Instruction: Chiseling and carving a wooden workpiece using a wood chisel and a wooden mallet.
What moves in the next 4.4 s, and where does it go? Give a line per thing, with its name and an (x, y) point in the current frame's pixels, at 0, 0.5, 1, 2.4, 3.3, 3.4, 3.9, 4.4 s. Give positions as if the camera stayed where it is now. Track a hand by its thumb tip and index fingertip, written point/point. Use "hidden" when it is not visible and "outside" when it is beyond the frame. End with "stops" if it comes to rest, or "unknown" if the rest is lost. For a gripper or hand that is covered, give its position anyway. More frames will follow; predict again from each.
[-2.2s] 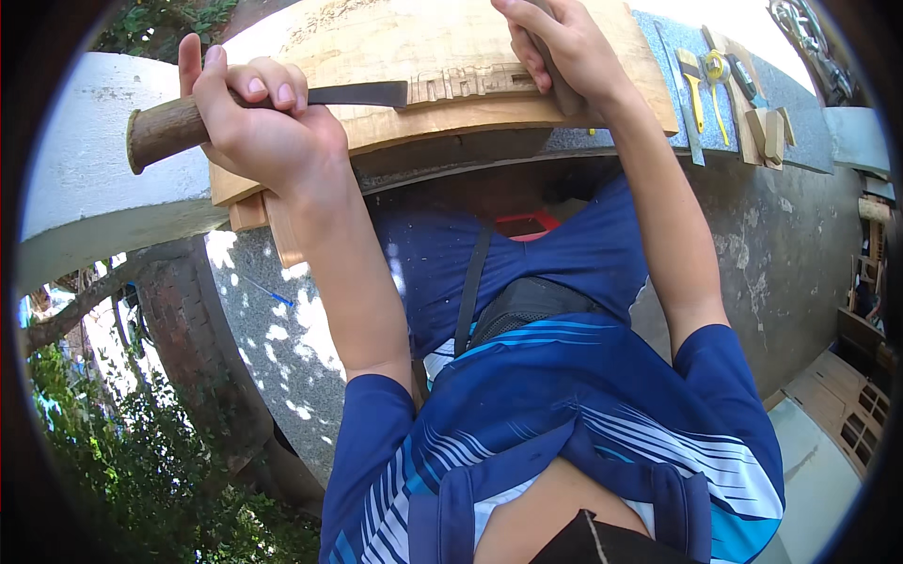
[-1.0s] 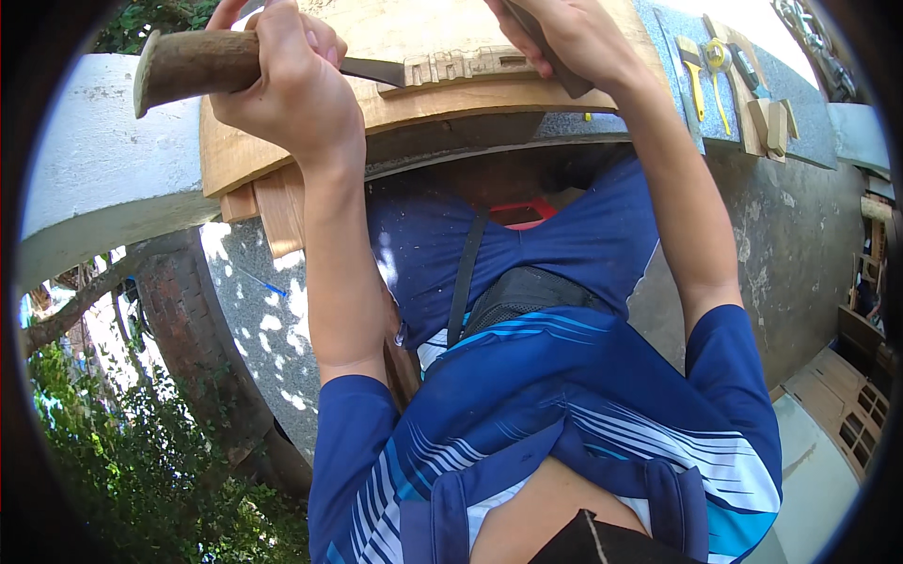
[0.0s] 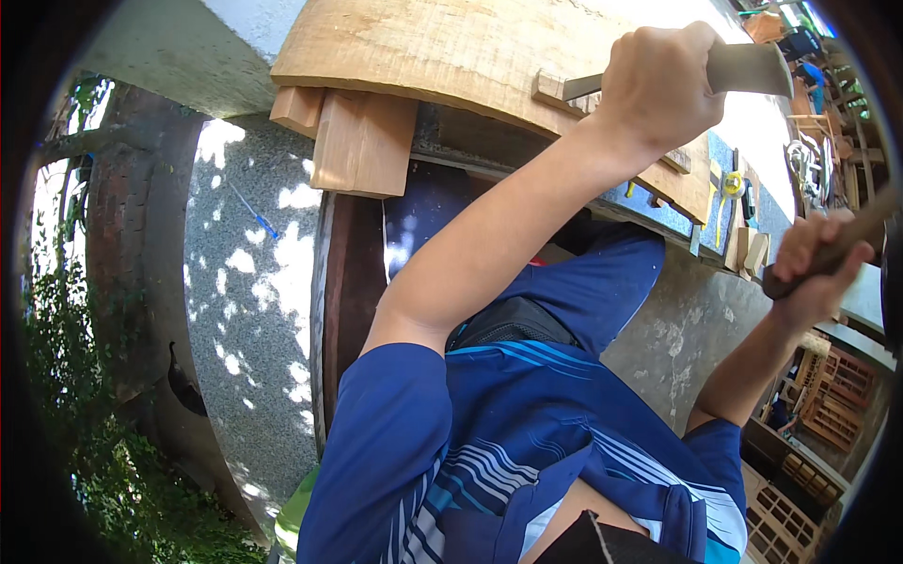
wood chisel with round wooden handle: (677, 73) (687, 92) hidden hidden hidden hidden hidden (599, 76)
long wooden mallet stick: (854, 233) (805, 167) (828, 208) (823, 196) (818, 187) (819, 189) (810, 186) (791, 200)
left hand: (706, 69)/(702, 60) (716, 88)/(710, 76) (706, 77)/(704, 36) (692, 46)/(701, 44) (697, 43)/(698, 41) (696, 40)/(698, 39) (710, 46)/(703, 33) outside
right hand: (841, 224)/(798, 221) (817, 217)/(779, 224) (833, 234)/(788, 231) (821, 234)/(772, 234) (812, 233)/(763, 237) (811, 234)/(762, 238) (805, 233)/(756, 237) (792, 230)/(747, 235)

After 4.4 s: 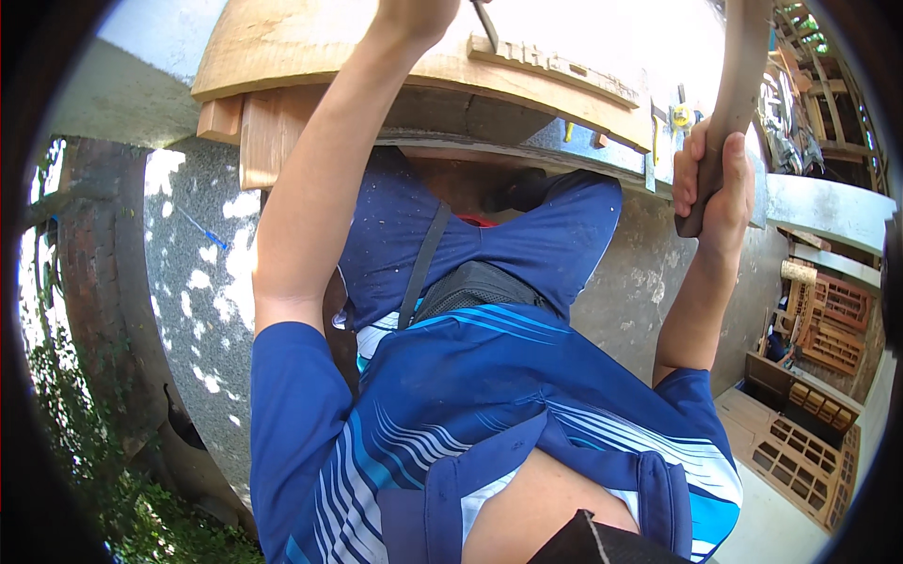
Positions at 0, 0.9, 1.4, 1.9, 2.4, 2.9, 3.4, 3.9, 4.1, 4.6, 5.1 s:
wood chisel with round wooden handle: (481, 14) outside outside (513, 4) (582, 30) (628, 54) (619, 56) (621, 58) (615, 55) (606, 54) (593, 55)
long wooden mallet stick: (734, 102) (681, 124) (680, 133) (746, 152) (773, 136) (802, 167) (727, 120) (770, 156) (777, 162) (774, 163) (742, 149)
left hand: outside outside outside outside (666, 45)/(666, 28) (681, 81)/(679, 49) (664, 87)/(660, 43) (657, 65)/(656, 26) (650, 67)/(653, 28) (641, 68)/(643, 32) (632, 71)/(636, 34)
right hand: (741, 132)/(692, 149) (687, 149)/(651, 176) (685, 156)/(650, 182) (754, 159)/(706, 176) (778, 169)/(728, 171) (784, 200)/(742, 198) (722, 169)/(685, 187) (760, 187)/(721, 193) (764, 196)/(724, 197) (757, 199)/(716, 198) (725, 186)/(685, 194)

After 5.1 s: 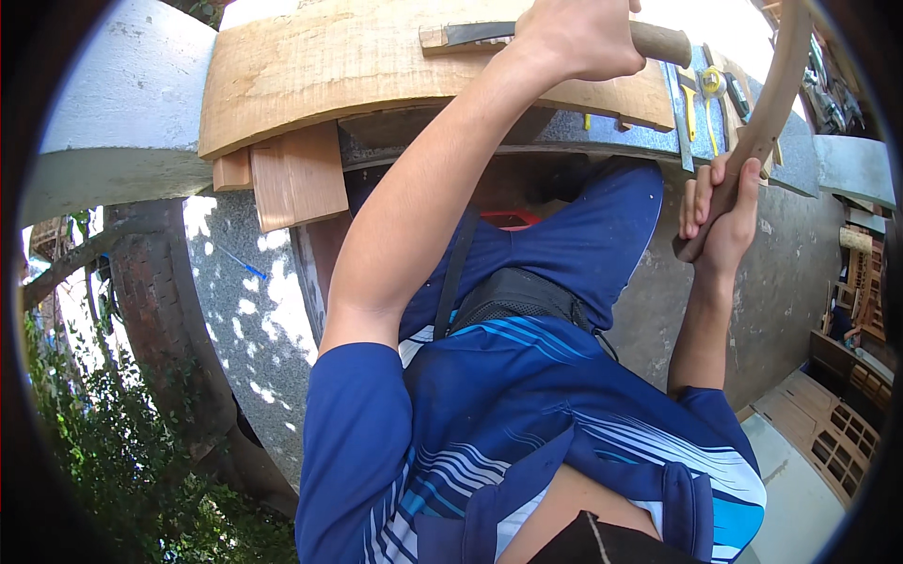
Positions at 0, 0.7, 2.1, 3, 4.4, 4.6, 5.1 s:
wood chisel with round wooden handle: (578, 34) (573, 37) (411, 37) (406, 28) outside outside outside
long wooden mallet stick: (769, 116) (767, 121) outside (563, 5) stops
small carved wooden strip: (483, 44) (483, 44) (525, 36) (530, 36) (512, 35) stops
left hand: (625, 42)/outside (614, 42)/(606, 9) (432, 46)/(422, 18) (431, 42)/(424, 25) outside outside outside
right hand: (757, 163)/(712, 178) (762, 163)/(716, 176) outside outside/(547, 6) outside stops

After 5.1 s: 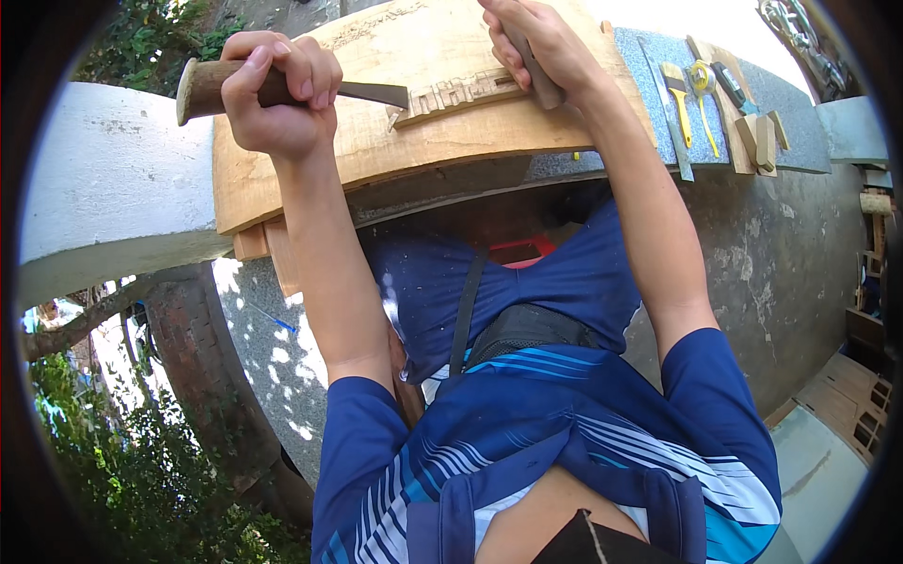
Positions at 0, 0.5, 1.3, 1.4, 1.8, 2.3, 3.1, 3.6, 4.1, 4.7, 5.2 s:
wood chisel with round wooden handle: (282, 89) (280, 63) (283, 78) (286, 58) (283, 77) (292, 76) (403, 81) (399, 101) (386, 107) (389, 90) (382, 112)
long wooden mallet stick: (522, 45) (510, 18) (509, 18) (509, 18) (517, 40) (524, 59) (528, 49) (527, 45) (519, 31) (529, 45) (498, 24)
small carved wooden strip: (463, 96) (464, 94) (463, 92) (462, 93) (462, 95) (463, 96) (452, 100) (456, 97) (452, 98) (456, 95) (442, 100)
left hand: (244, 61)/(282, 56) (239, 33)/(262, 35) (264, 44)/(296, 46) (269, 19)/(299, 26) (251, 39)/(281, 51) (275, 34)/(304, 46) outside outside outside outside outside
right hand: outside/(498, 30) (475, 6)/(508, 51) (477, 3)/(501, 46) (478, 4)/(499, 44) outside/(497, 40) outside/(496, 40) outside/(495, 22) outside/(498, 22) outside/(499, 23) outside/(496, 26) (483, 6)/(490, 40)

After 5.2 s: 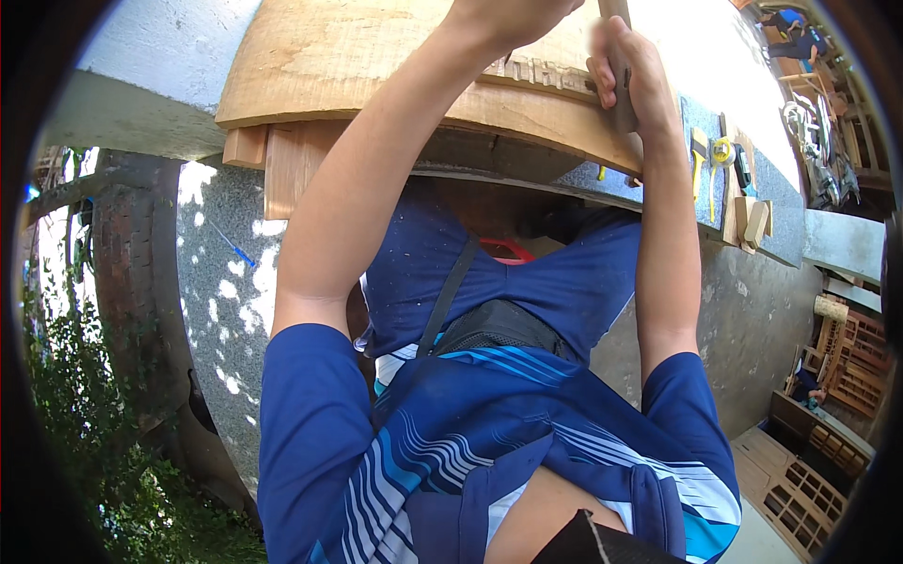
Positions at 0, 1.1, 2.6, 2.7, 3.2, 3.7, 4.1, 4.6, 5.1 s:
wood chisel with round wooden handle: (508, 55) hidden (496, 50) (507, 48) (558, 43) (602, 43) (608, 44) (597, 67) outside
long wooden mallet stick: (617, 39) (772, 129) (740, 218) (762, 224) (715, 131) (801, 117) (789, 117) (747, 105) (728, 64)
small carved wooden strip: (543, 76) (585, 85) stops
left hand: outside (665, 5)/(645, 2) (629, 4)/outside (640, 11)/outside (632, 9)/outside (654, 69)/(634, 3) (657, 68)/(637, 7) (643, 90)/(635, 41) (602, 22)/outside
right hand: (617, 20)/(597, 48) (791, 122)/(756, 157) (776, 87)/(731, 135) (835, 119)/(773, 138) unknown

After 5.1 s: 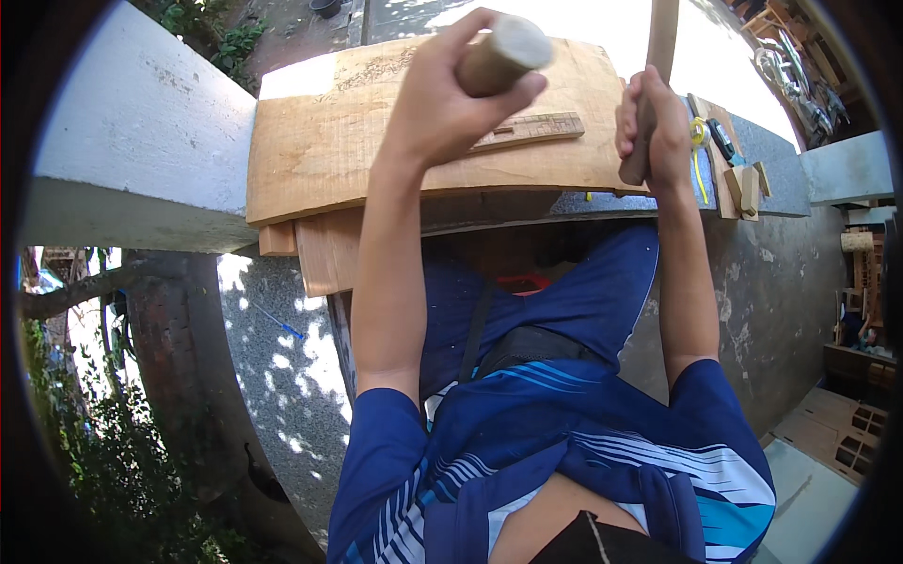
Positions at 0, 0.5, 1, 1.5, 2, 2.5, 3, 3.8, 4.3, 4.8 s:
wood chisel with round wooden handle: (491, 65) (373, 111) (375, 131) (381, 127) (408, 149) (403, 151) (421, 147) (430, 128) (432, 130) (384, 159)
long wooden mallet stick: (659, 59) (508, 34) outside outside outside outside outside outside outside (480, 4)
small carved wooden strip: (508, 133) (456, 135) (443, 145) (443, 144) (447, 144) (449, 145) (459, 144) (465, 140) (463, 143) (437, 154)
left hand: (530, 77)/(525, 41) (407, 132)/(367, 127) (400, 150)/(382, 140) (397, 149)/(384, 129) (403, 163)/(406, 137) (397, 169)/(401, 141) (404, 172)/(410, 137) (416, 152)/(407, 120) (413, 148)/(396, 115) (404, 170)/(375, 146)
right hand: (650, 70)/(631, 98) (483, 55)/(502, 80) (484, 59)/(495, 86) (481, 57)/(490, 79) (478, 57)/(490, 82) (483, 58)/(493, 83) (484, 56)/(493, 83) (486, 55)/(495, 82) (483, 53)/(496, 80) (472, 60)/(483, 85)

